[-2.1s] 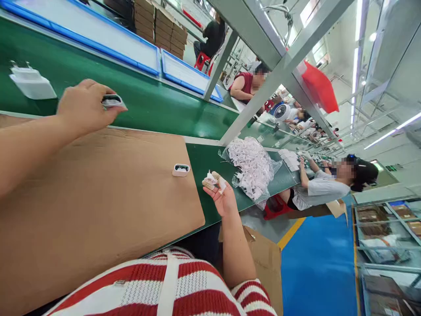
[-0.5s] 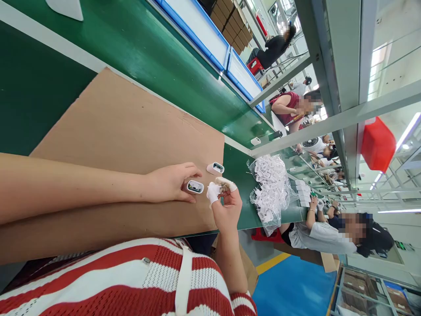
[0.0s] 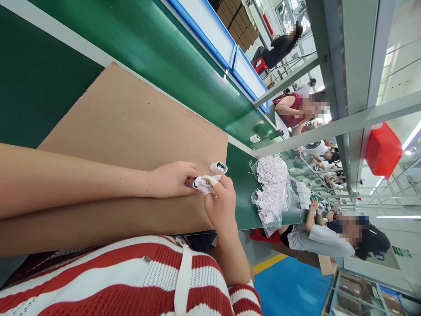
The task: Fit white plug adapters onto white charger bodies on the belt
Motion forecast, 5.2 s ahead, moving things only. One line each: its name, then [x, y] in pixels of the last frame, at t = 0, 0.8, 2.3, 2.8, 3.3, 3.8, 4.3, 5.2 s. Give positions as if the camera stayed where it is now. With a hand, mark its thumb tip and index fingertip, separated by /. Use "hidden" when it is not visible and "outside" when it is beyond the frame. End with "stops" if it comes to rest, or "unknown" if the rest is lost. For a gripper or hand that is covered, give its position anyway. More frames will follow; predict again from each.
white charger body: [195, 183] [195, 182] [212, 123] [219, 89] [116, 10] stops
white charger body: [255, 139] [255, 139] [255, 139] [255, 139] [238, 119] [206, 171] [199, 181] [188, 178]
white two-pin plug adapter: [203, 184] [203, 182] [217, 118] [223, 84] outside stops
white two-pin plug adapter: hidden hidden hidden [263, 179] [281, 196] [241, 200] [214, 199] [196, 178]
left hand: [202, 191]/[189, 189] [201, 189]/[189, 189] [201, 121]/[190, 113] [211, 95]/[195, 65] [227, 118]/[228, 114] [204, 170]/[191, 165] [196, 186]/[196, 179] [194, 185]/[183, 185]
right hand: [210, 188]/[202, 180] [205, 187]/[200, 184] [276, 193]/[276, 182] [255, 180]/[254, 172] [259, 179]/[251, 176] [231, 188]/[223, 183] [204, 197]/[206, 185] [205, 185]/[195, 176]

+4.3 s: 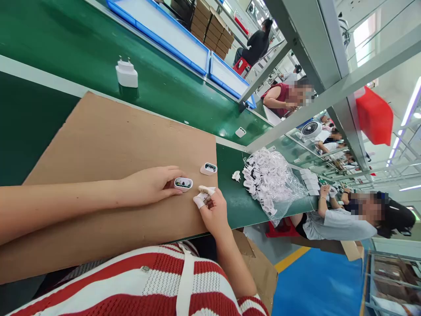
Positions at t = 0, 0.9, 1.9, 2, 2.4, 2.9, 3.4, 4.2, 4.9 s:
white charger body: [183, 183] [172, 182] [179, 177] [181, 149] [177, 99] [159, 91] stops
white charger body: [241, 133] [241, 133] [241, 133] [241, 133] [241, 133] [210, 117] [188, 174] [181, 179] [181, 177]
white two-pin plug adapter: [201, 198] [176, 180] [183, 175] [185, 147] [176, 91] [157, 83] stops
white two-pin plug adapter: [236, 176] [236, 176] [236, 176] [236, 176] [238, 175] [238, 179] [229, 181] [191, 178] [190, 178]
left hand: [184, 190]/[186, 183] [183, 189]/[174, 191] [188, 180]/[183, 173] [189, 154]/[182, 147] [185, 108]/[169, 80] [207, 118]/[209, 112] [197, 187]/[191, 170] [194, 184]/[184, 187] [193, 185]/[186, 187]
right hand: [197, 199]/[198, 188] [194, 187]/[182, 181] [220, 183]/[228, 170] [232, 182]/[235, 177] [239, 181]/[236, 180] [241, 180]/[239, 175] [224, 183]/[229, 173] [205, 180]/[196, 176] [198, 181]/[193, 178]

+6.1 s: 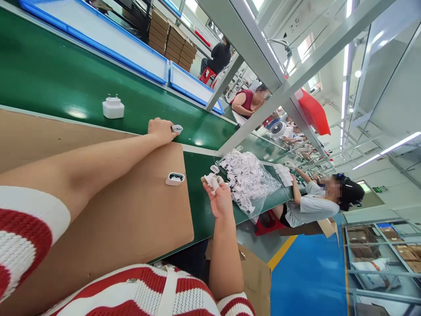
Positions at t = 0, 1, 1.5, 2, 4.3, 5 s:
white charger body: [176, 129] [157, 205] [151, 206] [148, 206] outside outside
white charger body: hidden hidden hidden [208, 144] [159, 200] [92, 203]
white two-pin plug adapter: [212, 181] [182, 202] [183, 204] [179, 201] [61, 76] [61, 76]
white two-pin plug adapter: hidden hidden hidden hidden [254, 192] [33, 203]
left hand: [180, 131]/[173, 129] [159, 211]/[151, 212] [157, 211]/[149, 214] [159, 210]/[150, 212] [148, 192]/[151, 192] [140, 206]/[137, 208]
right hand: [212, 178]/[211, 175] [171, 207]/[161, 206] [170, 208]/[163, 214] [162, 206]/[158, 190] [211, 174]/[213, 174] [152, 205]/[136, 197]

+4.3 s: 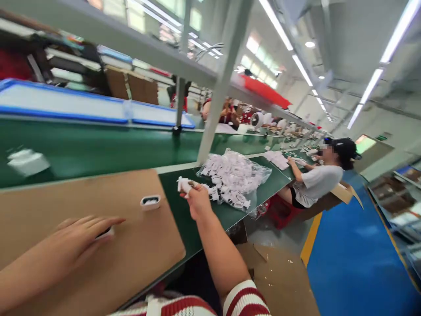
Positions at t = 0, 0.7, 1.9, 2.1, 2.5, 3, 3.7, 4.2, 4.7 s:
white charger body: [104, 233] [3, 265] [61, 164] [54, 160] outside stops
white charger body: [151, 203] [151, 203] [151, 203] [151, 203] [151, 203] [139, 222] [129, 225] [132, 225] [136, 224]
white two-pin plug adapter: [184, 184] outside [62, 159] [50, 154] outside stops
white two-pin plug adapter: hidden hidden hidden [191, 188] [155, 202] [155, 216] [121, 222] [119, 221] [113, 214]
left hand: [111, 231]/[122, 229] [102, 248]/[104, 251] [93, 162]/[83, 163] [86, 156]/[65, 156] [122, 217]/[155, 192] [139, 235]/[142, 210] [133, 228]/[127, 234] [136, 229]/[130, 233] [137, 231]/[130, 233]
right hand: [177, 186]/[182, 186] [117, 242]/[95, 241] [198, 190]/[201, 186] [194, 188]/[195, 185] [158, 203]/[165, 197] [161, 219]/[161, 210] [149, 222]/[130, 220] [139, 220]/[134, 215] [136, 222]/[135, 214]

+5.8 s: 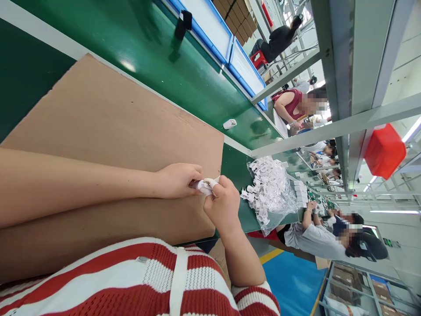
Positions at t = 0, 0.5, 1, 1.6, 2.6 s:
white charger body: [200, 185] [203, 186] [191, 87] [175, 68] [175, 68]
white charger body: [230, 124] [230, 124] [230, 124] [233, 132] [197, 182]
white two-pin plug adapter: [206, 186] [209, 187] [196, 85] [169, 60] [169, 60]
white two-pin plug adapter: hidden hidden [244, 196] [242, 198] [205, 182]
left hand: [202, 191]/[191, 190] [205, 195]/[200, 189] [199, 96]/[189, 89] [227, 131]/[216, 123] [200, 188]/[198, 183]
right hand: [212, 192]/[208, 195] [204, 191]/[204, 182] [241, 196]/[245, 193] [242, 201]/[240, 194] [209, 183]/[202, 173]

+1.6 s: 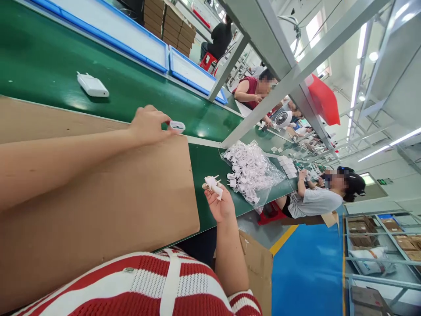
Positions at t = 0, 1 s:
white charger body: [176, 126] [152, 181]
white two-pin plug adapter: [212, 183] [170, 181]
left hand: [178, 129]/[168, 127] [167, 188]/[168, 186]
right hand: [212, 186]/[211, 181] [174, 181]/[163, 174]

